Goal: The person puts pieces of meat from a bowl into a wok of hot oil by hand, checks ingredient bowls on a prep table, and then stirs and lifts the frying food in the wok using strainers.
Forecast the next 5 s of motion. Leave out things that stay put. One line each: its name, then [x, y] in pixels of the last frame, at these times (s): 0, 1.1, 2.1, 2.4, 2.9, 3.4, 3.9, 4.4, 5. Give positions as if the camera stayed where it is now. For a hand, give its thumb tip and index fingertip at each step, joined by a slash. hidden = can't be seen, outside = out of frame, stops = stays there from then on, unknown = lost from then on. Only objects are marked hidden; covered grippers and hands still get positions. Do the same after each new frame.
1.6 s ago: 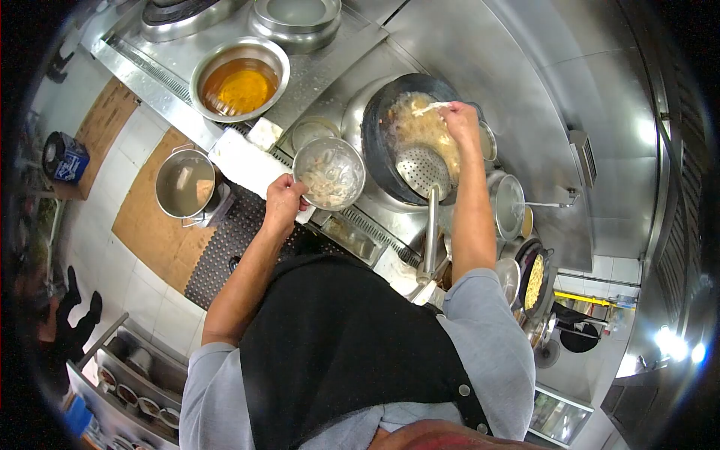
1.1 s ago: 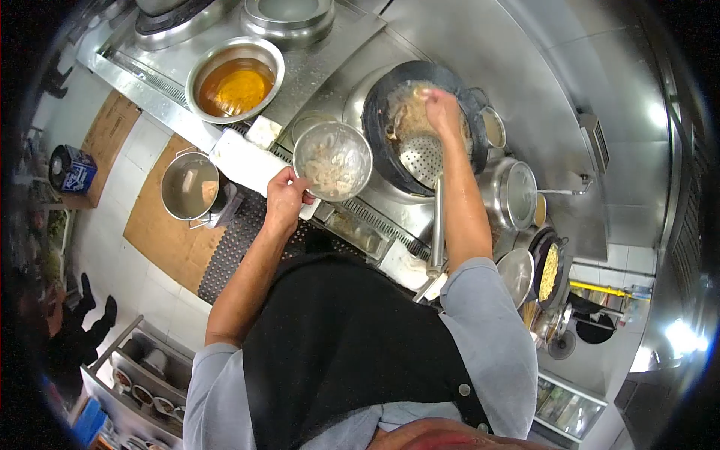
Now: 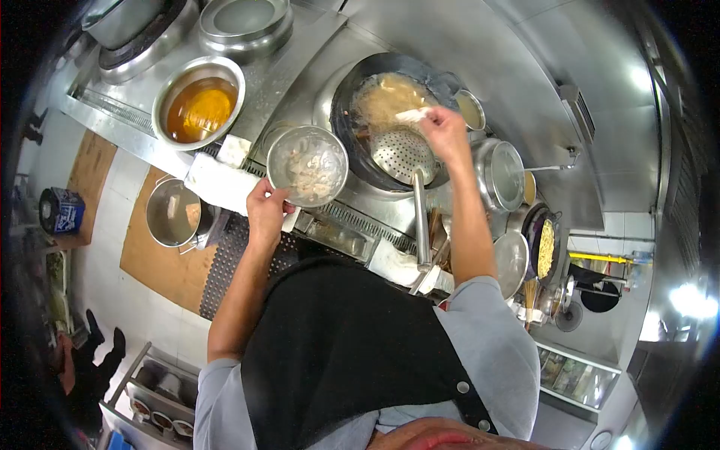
small steel bowl of battered meat: [307, 166] [317, 179] [299, 153] [264, 183] [281, 202] [307, 216] [182, 339] [212, 449] outside
left hand: [286, 186]/[284, 188] [288, 205]/[280, 210] [251, 200]/[242, 208] [214, 257]/[205, 272] [254, 275]/[249, 288] [281, 282]/[283, 279] [191, 408]/[194, 410] outside outside
right hand: [418, 120]/[418, 115] [354, 182]/[358, 178] [427, 136]/[422, 121] [244, 232]/[238, 214] [292, 243]/[287, 240] [310, 267]/[302, 255] [172, 403]/[164, 397] [120, 424]/[118, 421] [85, 416]/[86, 415]

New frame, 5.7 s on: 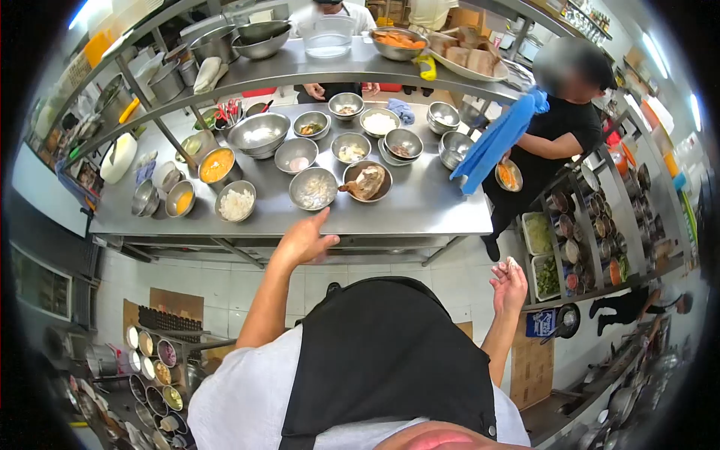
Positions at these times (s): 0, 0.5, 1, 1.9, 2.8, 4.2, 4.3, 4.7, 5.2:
left hand: [334, 238]/[326, 207] [310, 165]/[293, 135] [255, 110]/[259, 88] [273, 164]/[261, 142] [313, 198]/[318, 180] [391, 299]/[405, 278] [425, 329]/[443, 309] [472, 375]/[490, 359] [529, 374]/[539, 370]
right hand: [514, 262]/[509, 256] [497, 255]/[495, 253] [470, 201]/[468, 199] [449, 185]/[447, 185] [460, 201]/[458, 200] [527, 344]/[520, 339] [528, 380]/[523, 375] outside outside

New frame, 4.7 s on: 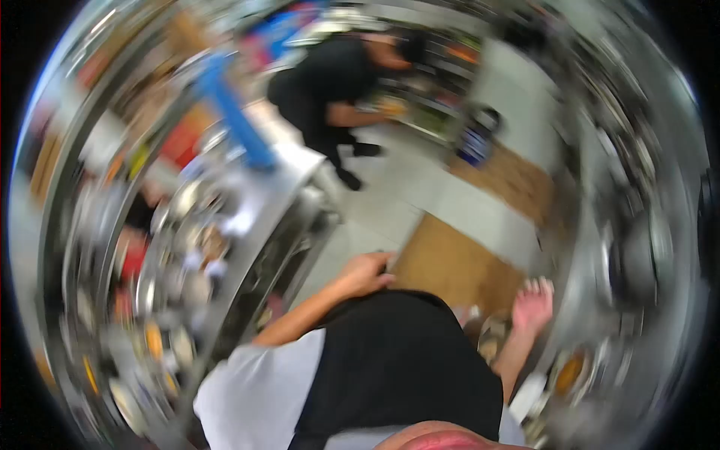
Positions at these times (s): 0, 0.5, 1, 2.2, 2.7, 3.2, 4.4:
left hand: [395, 278]/[397, 249] [473, 208]/[480, 194] [551, 190]/[560, 184] [606, 301]/[599, 301] [607, 328]/[603, 333] [619, 316]/[615, 323] [484, 328]/[480, 330]
right hand: [546, 281]/[546, 285] [587, 287]/[583, 284] [599, 311]/[598, 309] [619, 358]/[617, 356] [613, 317]/[612, 322] [625, 300]/[622, 302] [374, 208]/[374, 207]

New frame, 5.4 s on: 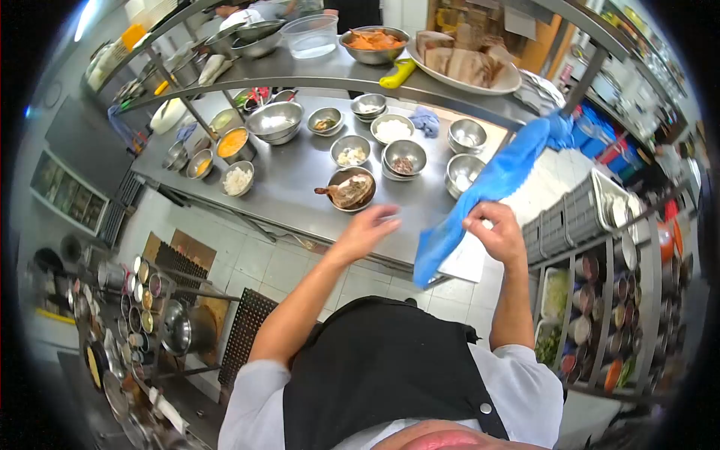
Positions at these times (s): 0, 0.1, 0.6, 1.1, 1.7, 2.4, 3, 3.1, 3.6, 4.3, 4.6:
long steel ladle with wooden grip: hidden hidden hidden hidden [139, 416] [127, 421] outside outside outside outside outside
blue towel: [486, 193] [469, 173] [473, 175] [441, 207] hidden hidden hidden hidden hidden hidden hidden
left hand: [395, 217]/[397, 208] [442, 188]/[448, 183] [399, 206]/[399, 200] [233, 361]/[226, 358] [213, 417]/[216, 415] [155, 445]/[158, 441] outside outside outside outside outside
right hand: [466, 214]/[467, 216] [457, 180]/[459, 176] [404, 217]/[399, 209] [288, 313]/[291, 308] [207, 354]/[208, 348] [150, 406]/[150, 404] outside outside stops

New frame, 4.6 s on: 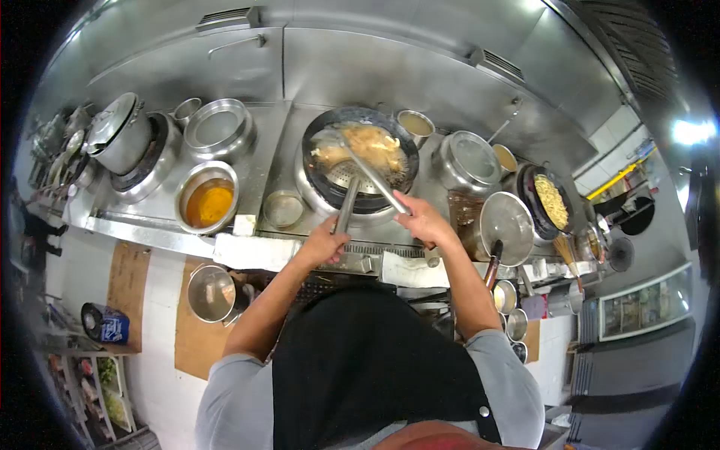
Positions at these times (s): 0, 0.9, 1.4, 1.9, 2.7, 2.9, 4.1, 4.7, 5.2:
long steel ladle with wooden grip: [377, 182] [392, 167] [489, 199] [557, 230] [387, 174] [387, 163] [364, 177] [368, 172] [382, 157]
mesh strainer with wooden handle: [503, 238] [503, 238] [503, 238] [495, 229] [325, 132] [335, 127] [303, 122] [314, 119] [323, 128]
batch of fried meat pieces: [362, 147] [354, 139] [396, 154] [396, 154] [364, 140] [371, 133] [352, 150] [362, 146] [368, 146]
left hand: [346, 232]/[338, 215] [312, 268]/[315, 270] [440, 285]/[440, 285] [480, 272]/[480, 270] [309, 188]/[308, 184] [314, 184]/[313, 180] [260, 187]/[264, 174] [277, 181]/[279, 174] [294, 179]/[295, 174]
right hand: [397, 215]/[396, 188] [393, 208]/[402, 191] [451, 227]/[455, 214] [514, 239]/[512, 233] [382, 183]/[384, 188] [383, 180]/[386, 184] [384, 218]/[388, 188] [377, 204]/[384, 181] [386, 194]/[395, 176]

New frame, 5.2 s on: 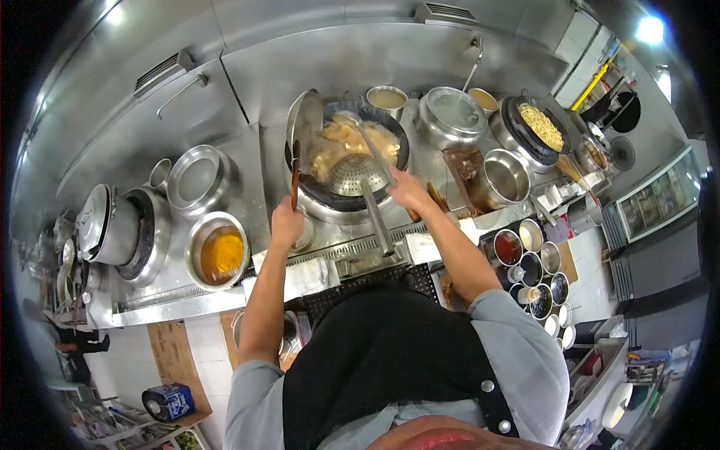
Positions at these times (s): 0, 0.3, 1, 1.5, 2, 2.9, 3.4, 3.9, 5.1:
long steel ladle with wooden grip: [377, 155] [398, 156] [389, 156] [383, 175] [389, 163] [387, 162] [383, 155] [371, 162] [413, 166]
mesh strainer with wooden handle: [302, 141] [295, 133] [317, 119] [302, 131] [330, 151] [320, 138] [307, 146] [308, 131] [356, 137]
batch of fried meat pieces: [353, 143] [349, 142] [341, 137] [354, 148] [373, 137] [349, 136] [327, 140] [332, 133] [389, 142]
left hand: [296, 206]/[295, 200] [291, 204]/[288, 200] [295, 191]/[295, 181] [290, 207]/[288, 199] [322, 224]/[317, 215] [329, 205]/[326, 200] [318, 198]/[317, 196] [304, 198]/[303, 198] [351, 211]/[350, 207]
right hand: [390, 184]/[391, 162] [406, 185]/[410, 160] [398, 185]/[400, 164] [404, 199]/[400, 176] [406, 186]/[400, 161] [391, 171]/[390, 173] [394, 198]/[396, 166] [387, 190]/[389, 164] [429, 197]/[430, 169]

